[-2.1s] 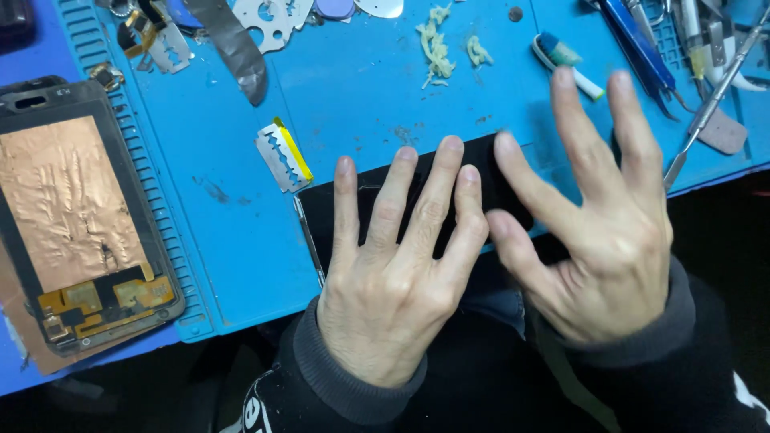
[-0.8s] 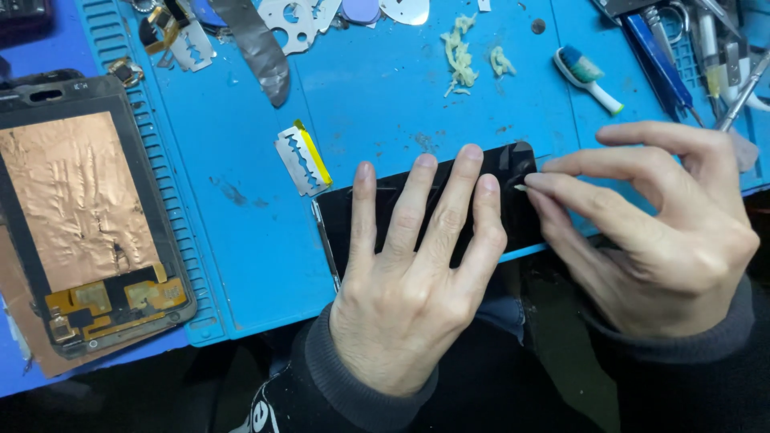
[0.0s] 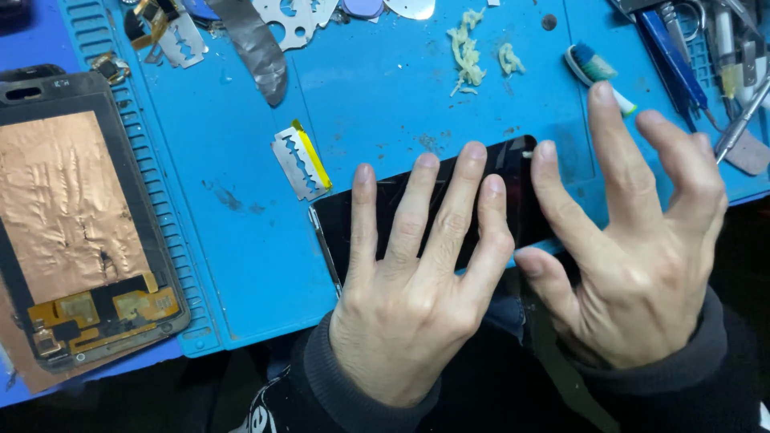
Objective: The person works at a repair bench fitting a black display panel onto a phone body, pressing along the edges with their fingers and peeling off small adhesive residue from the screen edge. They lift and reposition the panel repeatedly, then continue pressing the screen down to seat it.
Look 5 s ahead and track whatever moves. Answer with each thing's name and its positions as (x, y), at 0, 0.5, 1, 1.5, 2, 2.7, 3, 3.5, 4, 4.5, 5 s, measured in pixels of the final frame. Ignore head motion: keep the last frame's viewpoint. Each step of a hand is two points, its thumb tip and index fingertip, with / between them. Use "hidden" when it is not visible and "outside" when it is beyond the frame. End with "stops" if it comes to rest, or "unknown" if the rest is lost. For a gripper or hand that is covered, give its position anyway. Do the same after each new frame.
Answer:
tiny rolled adhesive scrap: (528, 154) (533, 166) (536, 160) (533, 155) (537, 173) hidden hidden hidden (552, 190) (542, 199) (544, 207)
right hand: (512, 246)/(533, 161) (539, 239)/(543, 172) (544, 223)/(538, 163) (523, 211)/(527, 153) (543, 240)/(541, 183) (527, 198)/(525, 139) (531, 208)/(528, 150) (524, 204)/(527, 146) (546, 251)/(554, 189) (547, 275)/(546, 212) (559, 212)/(566, 211)

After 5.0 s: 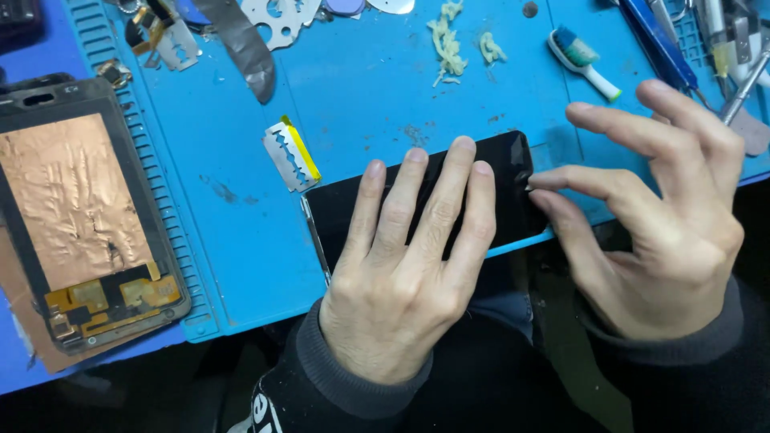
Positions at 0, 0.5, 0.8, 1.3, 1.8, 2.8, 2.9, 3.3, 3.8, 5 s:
tiny rolled adhesive scrap: (529, 188) (509, 194) (510, 193) (518, 197) (536, 214) (523, 208) (521, 207) (521, 202) (520, 195) (525, 200)
right hand: (548, 193)/(552, 191) (527, 237)/(521, 206) (530, 249)/(518, 209) (538, 223)/(531, 200) (550, 212)/(555, 210) (504, 249)/(514, 185) (525, 264)/(525, 211) (501, 225)/(506, 169) (530, 243)/(528, 197) (548, 210)/(557, 207)

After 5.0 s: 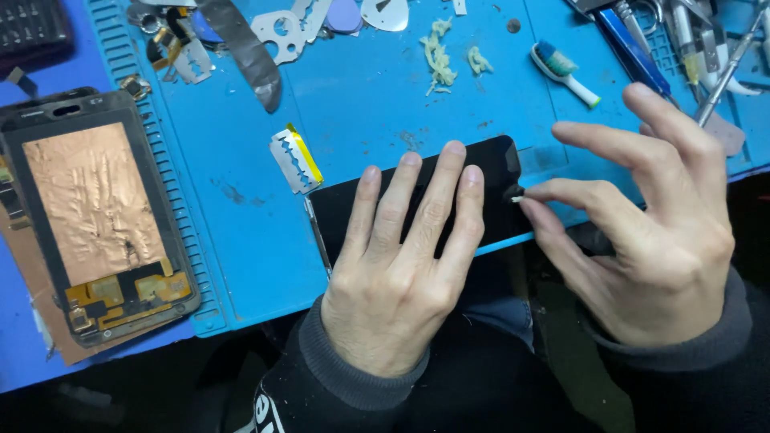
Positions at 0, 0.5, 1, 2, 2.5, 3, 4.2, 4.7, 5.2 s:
tiny rolled adhesive scrap: (517, 198) (465, 51) hidden hidden hidden hidden hidden hidden hidden
small yellowish adhesive clump: (478, 61) (461, 56) (498, 66) (520, 200) (523, 203) (530, 208) (530, 189) (534, 204) (533, 203)
left hand: (450, 227)/(472, 175) (452, 219)/(462, 175) (449, 219)/(464, 173) (448, 223)/(470, 171) (452, 222)/(475, 170) (447, 224)/(482, 166) stops
right hand: (540, 208)/(548, 203) (488, 37)/(492, 45) (530, 60)/(532, 57) (551, 246)/(533, 205) (543, 261)/(535, 211) (514, 248)/(524, 190) (488, 243)/(523, 160) (511, 257)/(528, 189) (508, 252)/(530, 182)

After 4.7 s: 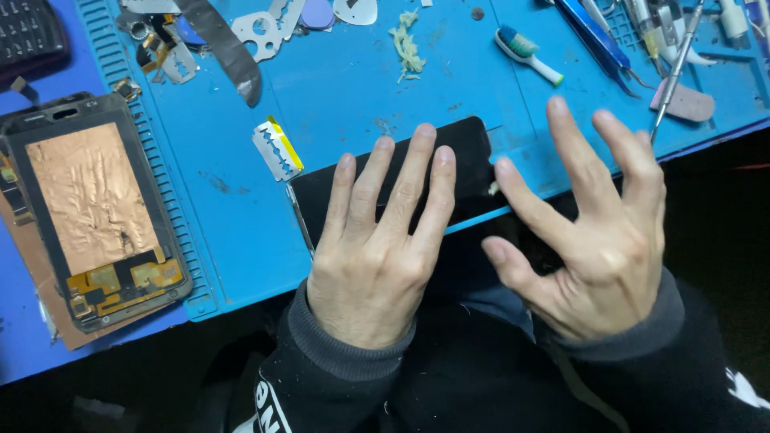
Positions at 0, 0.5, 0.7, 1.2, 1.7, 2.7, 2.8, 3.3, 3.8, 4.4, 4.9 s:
small yellowish adhesive clump: (493, 188) (495, 186) (501, 201) (488, 170) (486, 170) (473, 165) (476, 171) (480, 183) (484, 195) (475, 191) (465, 180)
right hand: (482, 242)/(495, 176) (481, 238)/(497, 170) (511, 248)/(513, 205) (516, 168)/(502, 160) (512, 216)/(495, 178) (493, 198)/(472, 152) (512, 217)/(484, 173) (512, 220)/(477, 174) (509, 200)/(497, 191) (490, 246)/(475, 204) (477, 212)/(463, 168)

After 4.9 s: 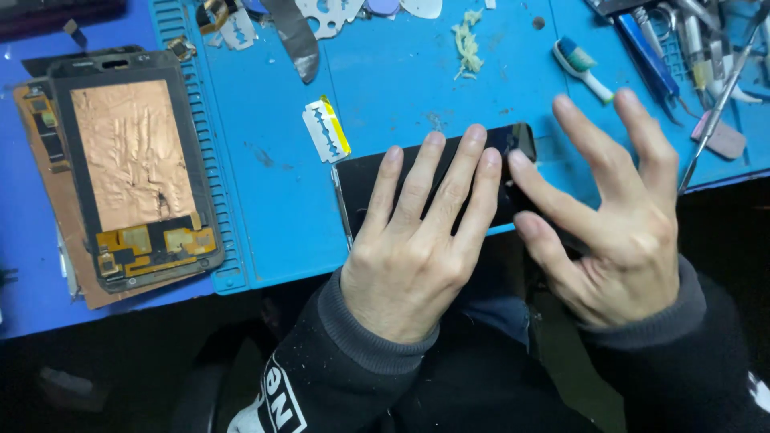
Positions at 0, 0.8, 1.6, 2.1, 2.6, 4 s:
small yellowish adhesive clump: (510, 182) hidden hidden hidden (505, 183) (536, 187)
left hand: (468, 209)/(491, 149) (472, 206)/(493, 148) (460, 211)/(484, 150) (461, 210)/(482, 145) (456, 211)/(481, 147) (451, 194)/(460, 144)
right hand: (517, 215)/(510, 169) (518, 233)/(513, 187) (505, 217)/(499, 171) (502, 224)/(506, 172) (523, 229)/(513, 187) (560, 234)/(544, 200)

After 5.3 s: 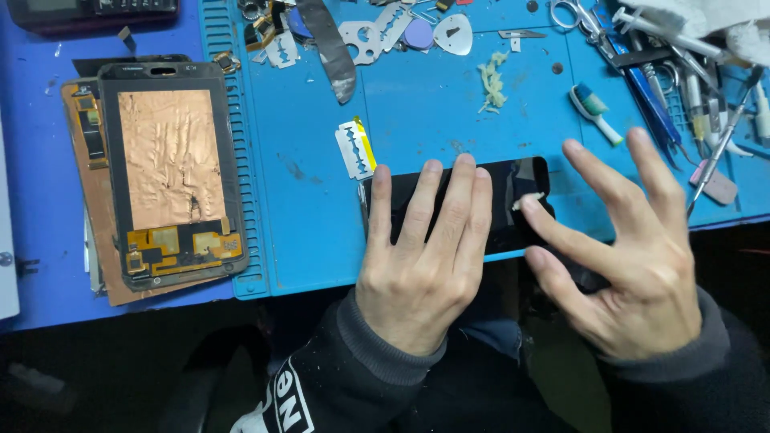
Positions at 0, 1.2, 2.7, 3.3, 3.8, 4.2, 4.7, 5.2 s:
black phone display panel: (457, 210) (454, 217) (453, 217) (457, 212) (455, 214) (454, 213) (453, 227) (457, 222)
small yellowish adhesive clump: (525, 201) (513, 196) (500, 170) (493, 169) (502, 178) (481, 160) (504, 180) (566, 186)
left hand: (462, 217)/(481, 173) (473, 290)/(460, 159) (474, 270)/(441, 169) (469, 272)/(446, 168) (479, 272)/(445, 171) (476, 265)/(440, 170) (481, 273)/(444, 171) (501, 264)/(441, 167)
right hand: (536, 255)/(526, 216) (540, 209)/(529, 188) (485, 225)/(477, 172) (474, 228)/(465, 176) (499, 232)/(495, 187) (485, 198)/(485, 150) (523, 191)/(510, 176) (573, 193)/(580, 184)

